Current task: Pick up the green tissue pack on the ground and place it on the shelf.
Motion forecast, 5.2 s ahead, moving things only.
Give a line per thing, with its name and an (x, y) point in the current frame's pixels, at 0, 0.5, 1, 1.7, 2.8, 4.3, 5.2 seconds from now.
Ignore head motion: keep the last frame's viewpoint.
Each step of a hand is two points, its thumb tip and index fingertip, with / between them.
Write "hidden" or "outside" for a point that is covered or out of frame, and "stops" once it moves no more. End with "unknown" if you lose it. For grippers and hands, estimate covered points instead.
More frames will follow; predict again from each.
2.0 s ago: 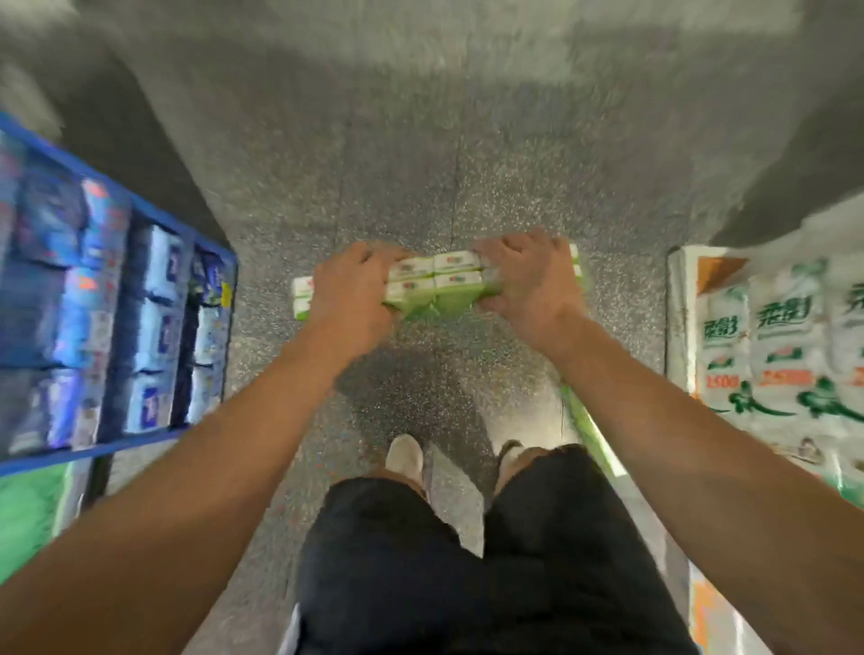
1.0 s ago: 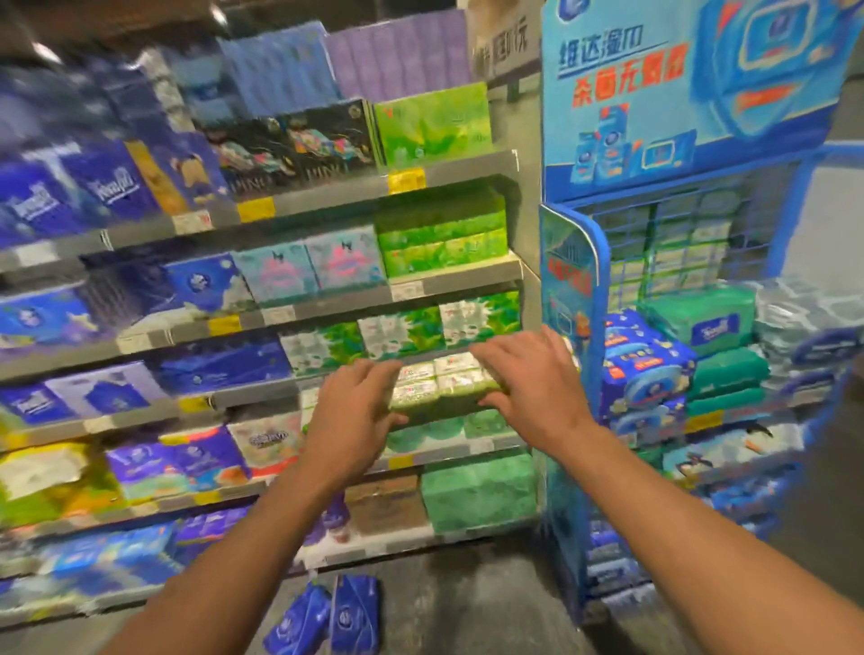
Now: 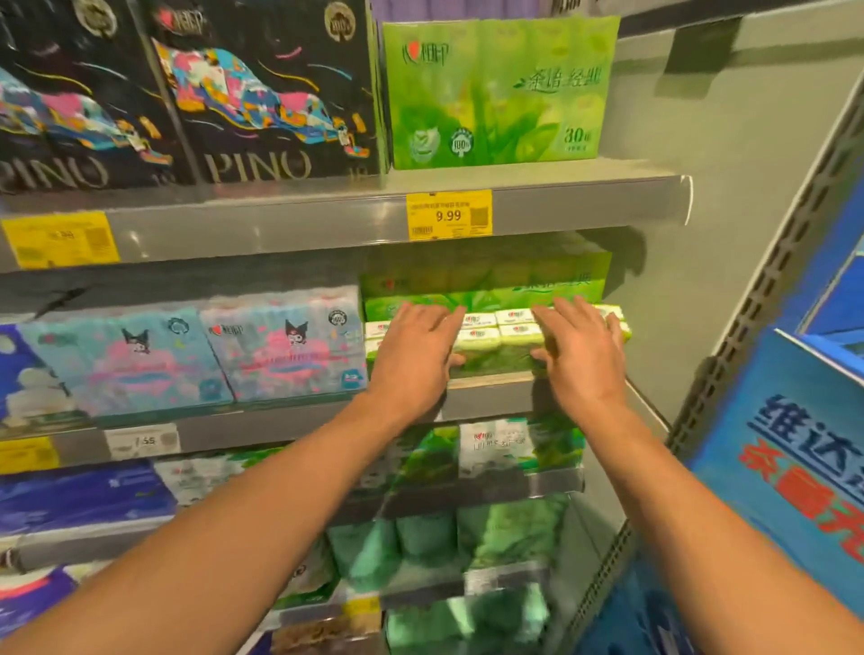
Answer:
left hand: (463, 354)/(459, 310) (456, 351)/(456, 316) (539, 453)/(531, 398) unknown
right hand: (539, 353)/(536, 309) (516, 355)/(523, 311) (582, 483)/(610, 423) unknown

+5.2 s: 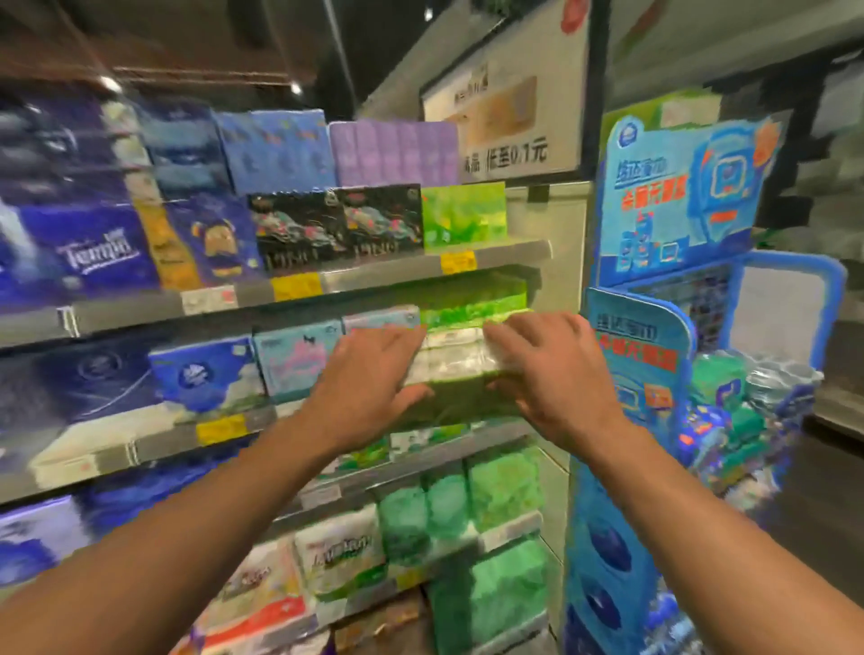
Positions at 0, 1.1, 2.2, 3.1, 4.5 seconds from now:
large green tissue pack: (456, 371) (474, 214) (463, 212) stops
left hand: (430, 389)/(424, 329) (470, 190)/(458, 189) (489, 245)/(485, 233) unknown
right hand: (495, 391)/(489, 329) (482, 224)/(492, 178) (507, 251)/(517, 217) unknown

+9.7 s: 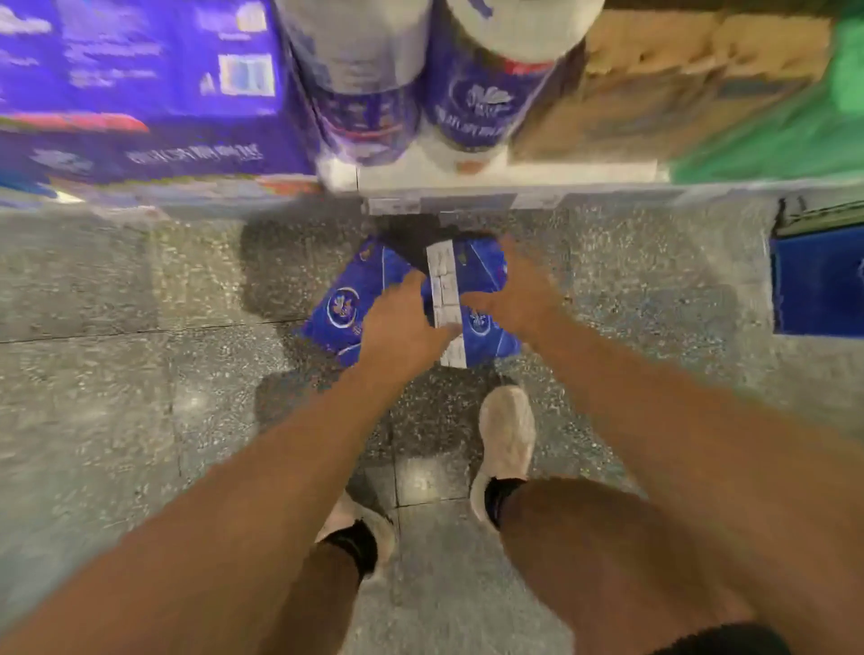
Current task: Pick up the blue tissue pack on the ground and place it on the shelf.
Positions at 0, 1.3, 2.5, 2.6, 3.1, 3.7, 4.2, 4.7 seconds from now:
dark blue Vinda tissue pack: (358, 304) (358, 304) (358, 304) (358, 304) (358, 304) (358, 304) (358, 304) (370, 322)

